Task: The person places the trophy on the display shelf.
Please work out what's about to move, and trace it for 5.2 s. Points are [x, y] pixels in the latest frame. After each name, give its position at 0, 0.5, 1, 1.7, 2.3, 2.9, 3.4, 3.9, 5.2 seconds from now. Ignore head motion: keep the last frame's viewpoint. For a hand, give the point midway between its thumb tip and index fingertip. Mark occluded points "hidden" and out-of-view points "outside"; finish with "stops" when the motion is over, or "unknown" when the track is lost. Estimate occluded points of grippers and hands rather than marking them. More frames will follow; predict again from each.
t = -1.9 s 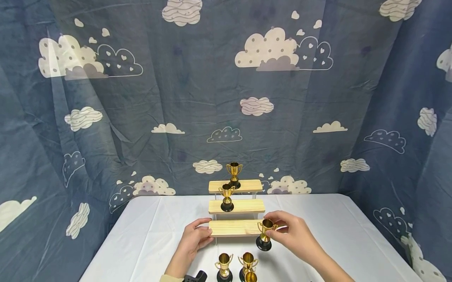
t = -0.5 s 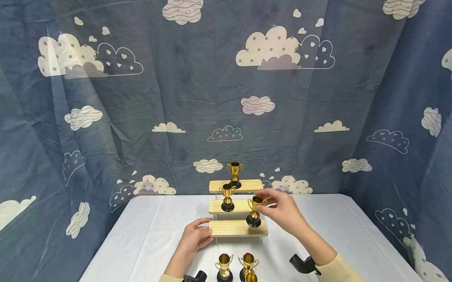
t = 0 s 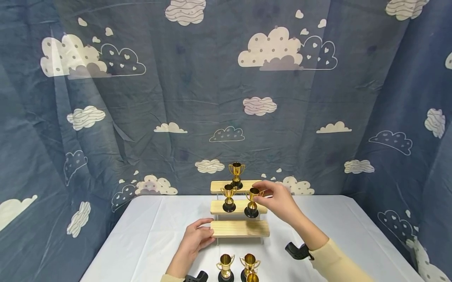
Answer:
right hand: [258, 191] [258, 187] [256, 186] [256, 186] [258, 185] [261, 185] [265, 186] [267, 194] [255, 244]

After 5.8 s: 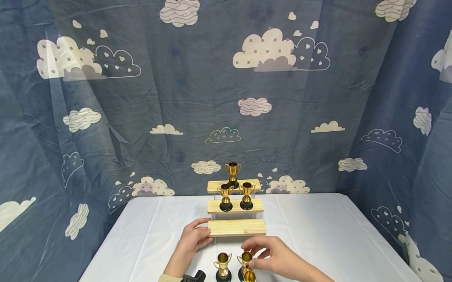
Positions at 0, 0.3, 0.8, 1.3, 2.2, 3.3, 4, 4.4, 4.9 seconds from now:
small gold trophy with black base: [246, 265] [246, 265] [246, 266] [246, 266] [246, 263] [247, 250] [243, 239] [239, 235] [234, 227]
right hand: [252, 252] [252, 254] [252, 255] [248, 253] [248, 252] [250, 239] [247, 228] [243, 223] [238, 215]

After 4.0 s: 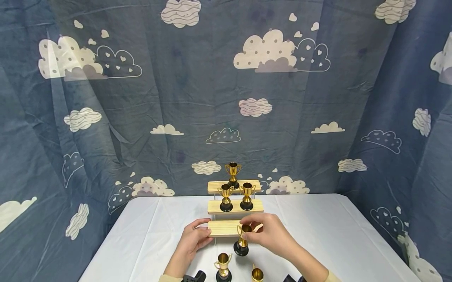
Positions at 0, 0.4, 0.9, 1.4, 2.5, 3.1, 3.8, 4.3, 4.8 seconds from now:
small gold trophy with black base: [243, 240] [240, 235] [234, 228] [228, 220] [220, 220] stops
right hand: [247, 229] [244, 223] [238, 215] [232, 210] [222, 209] [223, 209] [226, 208] [229, 204] [232, 205]

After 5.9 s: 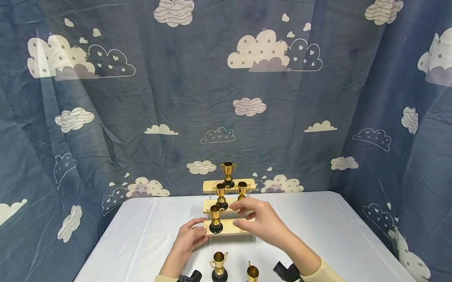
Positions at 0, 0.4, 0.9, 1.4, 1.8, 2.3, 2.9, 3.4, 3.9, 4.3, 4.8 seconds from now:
right hand: [238, 213] [242, 223] [247, 235] [250, 253] [253, 265] [254, 270] [257, 273] [257, 272] [258, 272] [258, 270] [259, 265]

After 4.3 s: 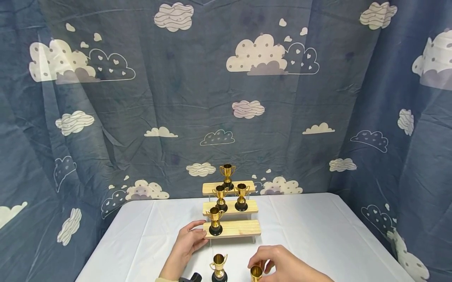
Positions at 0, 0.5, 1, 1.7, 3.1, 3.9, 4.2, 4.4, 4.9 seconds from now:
small gold trophy with black base: [256, 275] [256, 273] [255, 265] [254, 249] [244, 224] [237, 220] stops
right hand: [258, 271] [258, 266] [258, 256] [256, 240] [247, 214] [240, 211] stops

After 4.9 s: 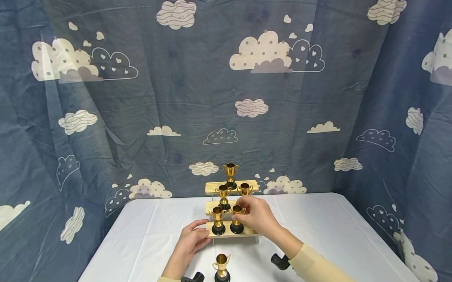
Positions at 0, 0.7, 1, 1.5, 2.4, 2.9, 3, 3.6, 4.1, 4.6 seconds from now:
right hand: [240, 211] [241, 209] [243, 207] [244, 207] [238, 232] [231, 248] [230, 251] [226, 258] stops

